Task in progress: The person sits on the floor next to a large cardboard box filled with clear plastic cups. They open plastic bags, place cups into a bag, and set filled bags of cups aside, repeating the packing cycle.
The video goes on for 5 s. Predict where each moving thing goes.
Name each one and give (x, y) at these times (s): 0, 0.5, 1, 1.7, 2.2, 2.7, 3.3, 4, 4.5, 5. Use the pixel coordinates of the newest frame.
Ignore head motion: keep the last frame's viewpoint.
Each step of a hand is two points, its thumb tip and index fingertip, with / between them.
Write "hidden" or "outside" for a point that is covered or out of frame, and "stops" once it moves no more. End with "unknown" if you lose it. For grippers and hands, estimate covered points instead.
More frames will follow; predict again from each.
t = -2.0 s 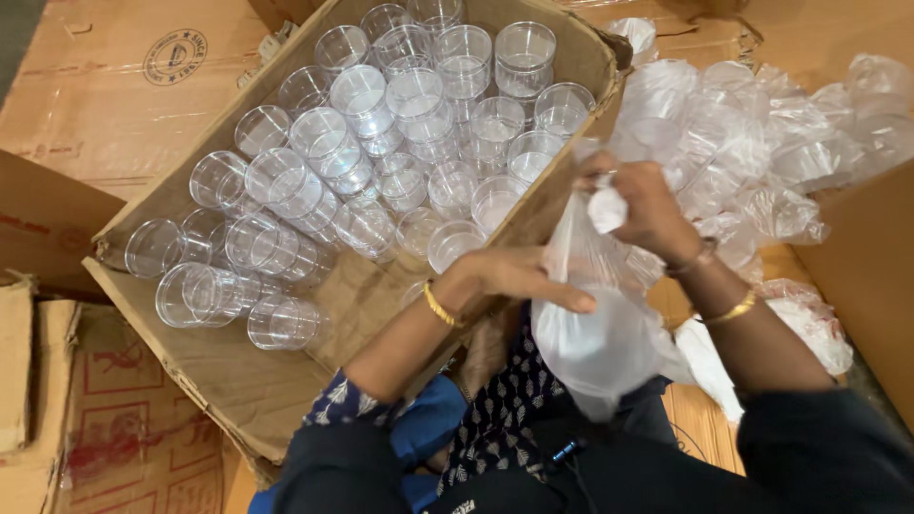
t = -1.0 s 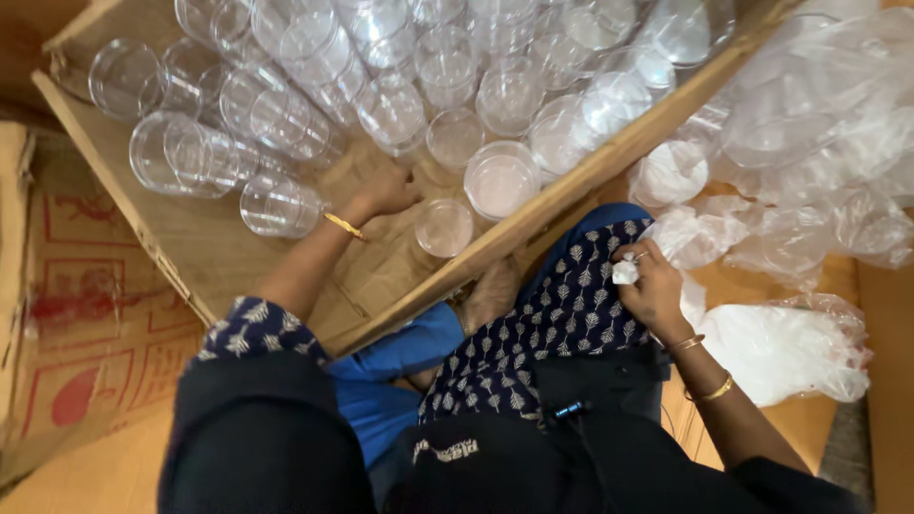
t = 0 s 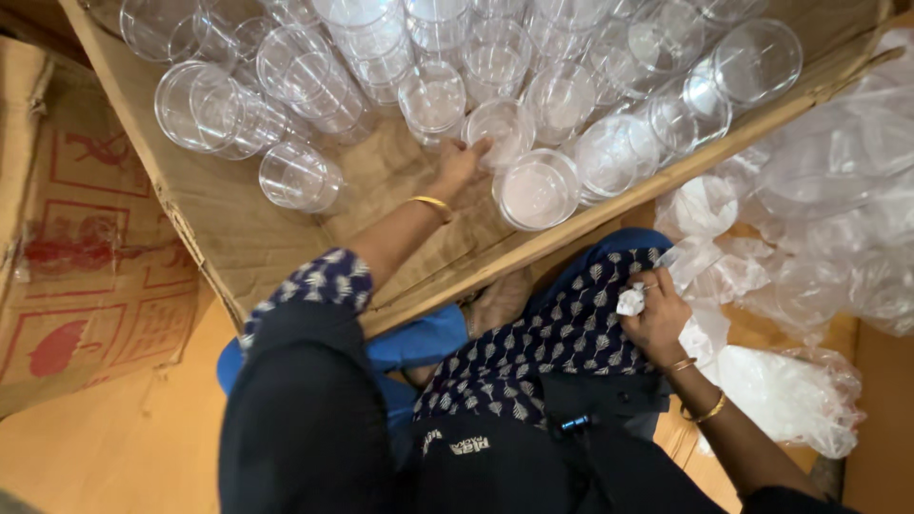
bunch of thin plastic bags: (654, 288) (653, 276) (659, 268) (645, 264) stops
clear plastic cup: (297, 177) (297, 177) (292, 164) (493, 132) (518, 110) (555, 133) (555, 160) stops
clear plastic cup: (197, 104) (197, 104) (197, 104) (197, 104) (197, 104) (197, 104) (199, 100) outside (648, 117) (632, 123)
left hand: (495, 128)/(470, 136) (386, 170)/(370, 143) (338, 173)/(345, 151) (542, 178)/(555, 136) (519, 205)/(568, 189) (550, 130)/(539, 79) (265, 127)/(196, 42) (494, 27)/outside (649, 139)/(669, 62) (274, 68)/(230, 25)
right hand: (628, 294)/(630, 282) (630, 289)/(632, 277) (628, 281)/(630, 267) (612, 281)/(618, 264) (610, 279)/(610, 259) (611, 275)/(615, 253) (617, 277)/(619, 256) (610, 281)/(615, 264) (606, 287)/(613, 270) (613, 283)/(619, 266)

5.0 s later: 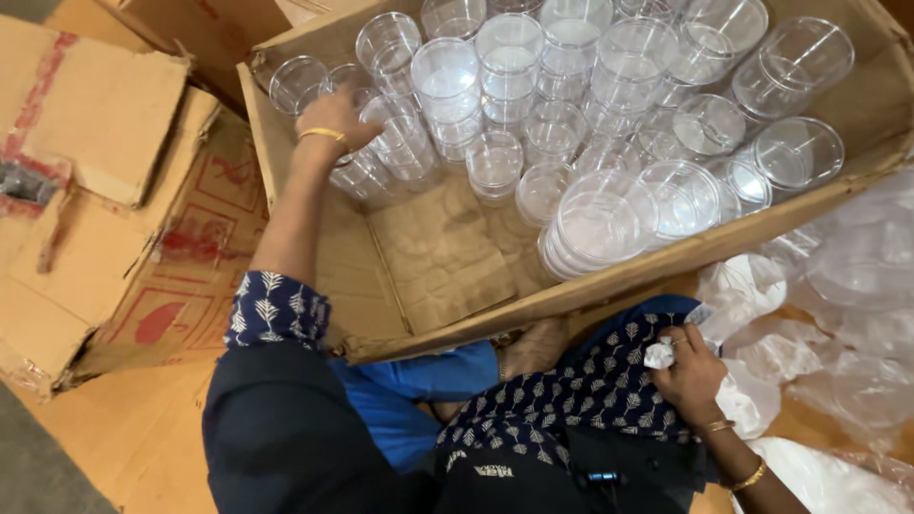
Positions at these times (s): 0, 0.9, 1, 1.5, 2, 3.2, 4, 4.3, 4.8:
bunch of thin plastic bags: (691, 334) (703, 332) (702, 331) (695, 335) (680, 338) (750, 368) (714, 369) (742, 370) (734, 317)
clear plastic cup: (603, 221) (603, 221) (603, 221) (603, 221) (603, 221) (603, 221) (603, 221) (603, 221) (608, 202)
clear plastic cup: (300, 86) (299, 85) (300, 78) (303, 44) (766, 157) (713, 176) stops
thin clear plastic bag: hidden hidden hidden hidden hidden (654, 329) (618, 368) (590, 373) (586, 286)
left hand: (380, 128)/(354, 95) (330, 89)/(254, 61) (336, 81)/(261, 49) (344, 53)/(273, 42) (708, 209)/(716, 132) (638, 331)/(634, 317) (601, 329)/(599, 338) (548, 294)/(539, 301) (578, 210)/(558, 172)
right hand: (656, 355)/(663, 338) (667, 356)/(671, 336) (666, 355)/(670, 335) (660, 355)/(665, 332) (647, 353)/(651, 336) (694, 332)/(707, 334) (674, 329)/(656, 336) (654, 333)/(686, 373) (660, 255)/(666, 225)

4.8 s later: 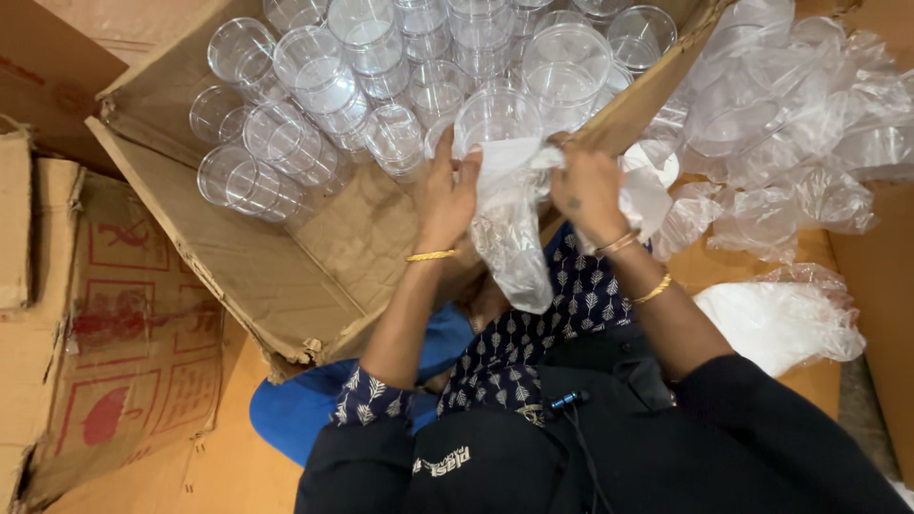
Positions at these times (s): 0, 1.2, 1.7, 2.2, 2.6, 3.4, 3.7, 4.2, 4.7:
bunch of thin plastic bags: (636, 193) (626, 181) (638, 175) (633, 190) (632, 191) (610, 203) (617, 192) (612, 191) (639, 195)
thin clear plastic bag: hidden (610, 194) (569, 209) (569, 225) (558, 253) (561, 260) (570, 260) (569, 263) (562, 257)
left hand: (477, 148)/(448, 120) (612, 214)/(598, 167) (543, 200)/(540, 191) (548, 204)/(544, 190) (549, 194)/(543, 189) (550, 198)/(547, 193) (562, 202)/(550, 200) (561, 196)/(552, 199) (527, 190)/(522, 176)
right hand: (560, 164)/(556, 136) (668, 172)/(639, 156) (593, 190)/(602, 150) (589, 191)/(616, 182) (578, 199)/(591, 188) (573, 200)/(583, 185) (586, 192)/(619, 189) (589, 188)/(597, 188) (640, 174)/(636, 178)

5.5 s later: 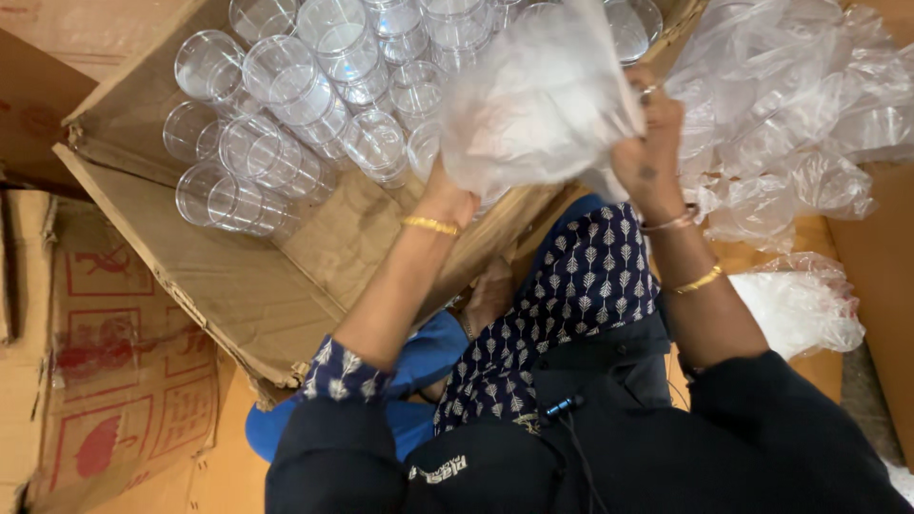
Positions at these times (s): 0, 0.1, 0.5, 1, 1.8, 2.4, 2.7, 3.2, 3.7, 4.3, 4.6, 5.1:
bunch of thin plastic bags: (617, 160) (610, 165) (580, 185) (815, 179) (612, 153) (603, 156) (605, 242) (664, 157) (539, 154) (572, 214) (559, 171) (846, 185)
clear plastic cup: (526, 114) (526, 144) (576, 337) hidden hidden hidden hidden hidden hidden hidden hidden hidden
clear plastic cup: (475, 163) (475, 163) (475, 163) (475, 163) (475, 163) (475, 163) (475, 163) (481, 160) (462, 140) (481, 194) (534, 330) hidden
thin clear plastic bag: (536, 103) (540, 127) (585, 308) hidden hidden hidden hidden hidden hidden hidden hidden hidden
thin clear plastic bag: hidden hidden hidden hidden (544, 234) (535, 250) (517, 230) (494, 193) (478, 177) (501, 206) (550, 297) hidden
left hand: (490, 121)/(495, 110) (485, 138)/(505, 132) (587, 330)/(619, 299) (549, 161)/(557, 151) (527, 178)/(522, 174) (482, 187)/(486, 200) (464, 222)/(463, 209) (467, 178)/(454, 170) (435, 150)/(425, 132) (437, 186)/(454, 118) (524, 313)/(558, 267) (544, 196)/(555, 175)
right hand: (599, 114)/(608, 93) (603, 125)/(613, 102) (592, 182)/(580, 177) (726, 117)/(742, 79) (561, 164)/(592, 137) (582, 159)/(568, 173) (568, 202)/(586, 207) (531, 169)/(537, 167) (519, 139)/(524, 128) (564, 170)/(562, 164) (559, 179)/(557, 180) (735, 99)/(756, 87)

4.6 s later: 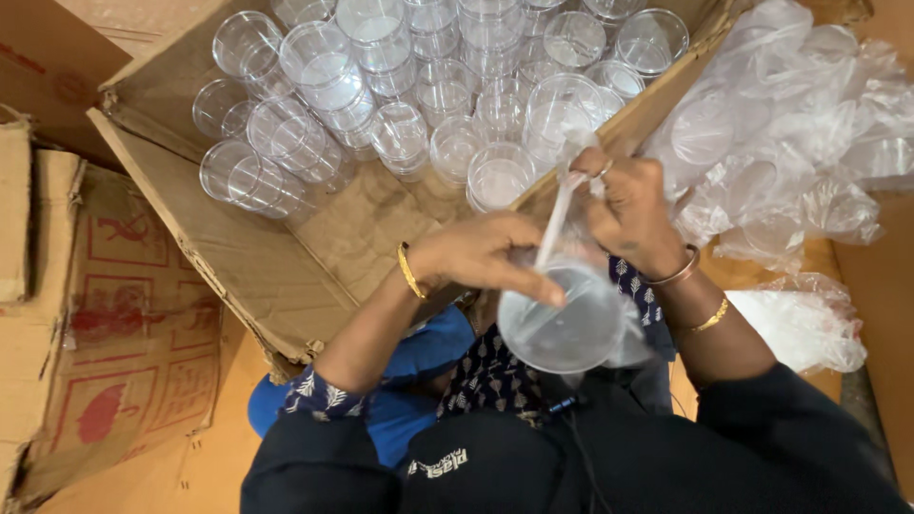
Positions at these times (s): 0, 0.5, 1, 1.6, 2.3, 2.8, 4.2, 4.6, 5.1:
bunch of thin plastic bags: (586, 171) (858, 206) (667, 166) (651, 161) (618, 163) (627, 190) hidden hidden hidden
clear plastic cup: (566, 113) (566, 113) (566, 113) (566, 113) (566, 113) (561, 117) (658, 170) hidden hidden
thin clear plastic bag: hidden hidden (601, 216) (601, 210) (560, 182) (568, 159) (675, 159) hidden hidden
thin clear plastic bag: hidden hidden hidden hidden hidden hidden hidden (622, 157) (566, 169)
left hand: (543, 306)/(576, 266) (568, 195)/(580, 175) (580, 196)/(575, 159) (578, 184)/(580, 187) (510, 138)/(507, 125) (547, 131)/(519, 116) (588, 204)/(607, 171) (575, 170)/(562, 117) (549, 173)/(535, 133)
right hand: (585, 179)/(583, 179) (755, 117)/(777, 107) (641, 167)/(640, 156) (635, 150)/(620, 158) (635, 130)/(641, 125) (609, 112)/(600, 100) (782, 103)/(761, 88) (646, 122)/(607, 113) (586, 147)/(589, 128)

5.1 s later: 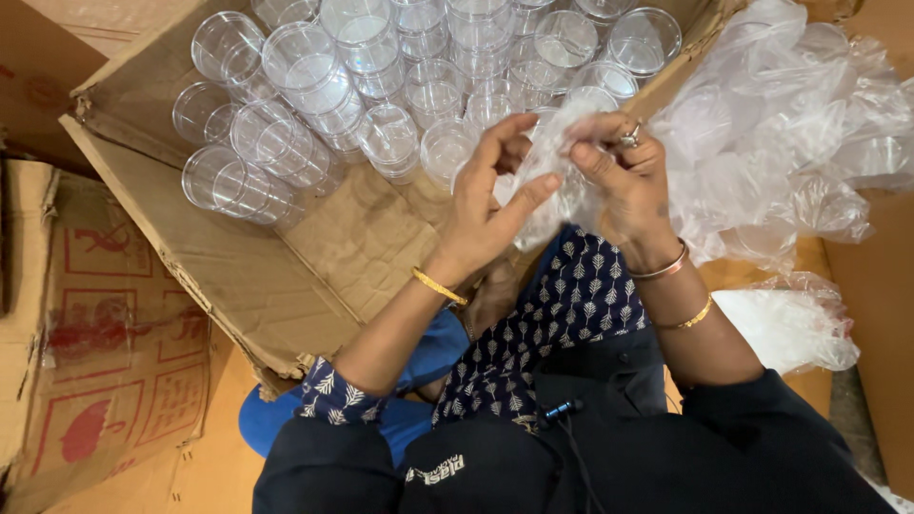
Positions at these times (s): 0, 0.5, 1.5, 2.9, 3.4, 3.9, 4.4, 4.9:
clear plastic cup: hidden hidden hidden (491, 62) (625, 197) hidden hidden hidden
thin clear plastic bag: (560, 174) (567, 181) (543, 217) (508, 102) (630, 191) hidden hidden hidden
packet of white plastic bags: (783, 326) (783, 326) (783, 326) (783, 326) (783, 326) (783, 326) (776, 352) (800, 346)
left hand: (542, 178)/(528, 138) (536, 171)/(532, 163) (509, 175)/(507, 177) (466, 83)/(483, 35) (553, 223)/(569, 210) (537, 257)/(547, 243) (592, 333)/(604, 324) (649, 359)/(661, 337)
right hand: (579, 150)/(582, 131) (584, 153)/(614, 149) (585, 148)/(569, 170) (541, 15)/(549, 24) (659, 137)/(665, 140) unknown

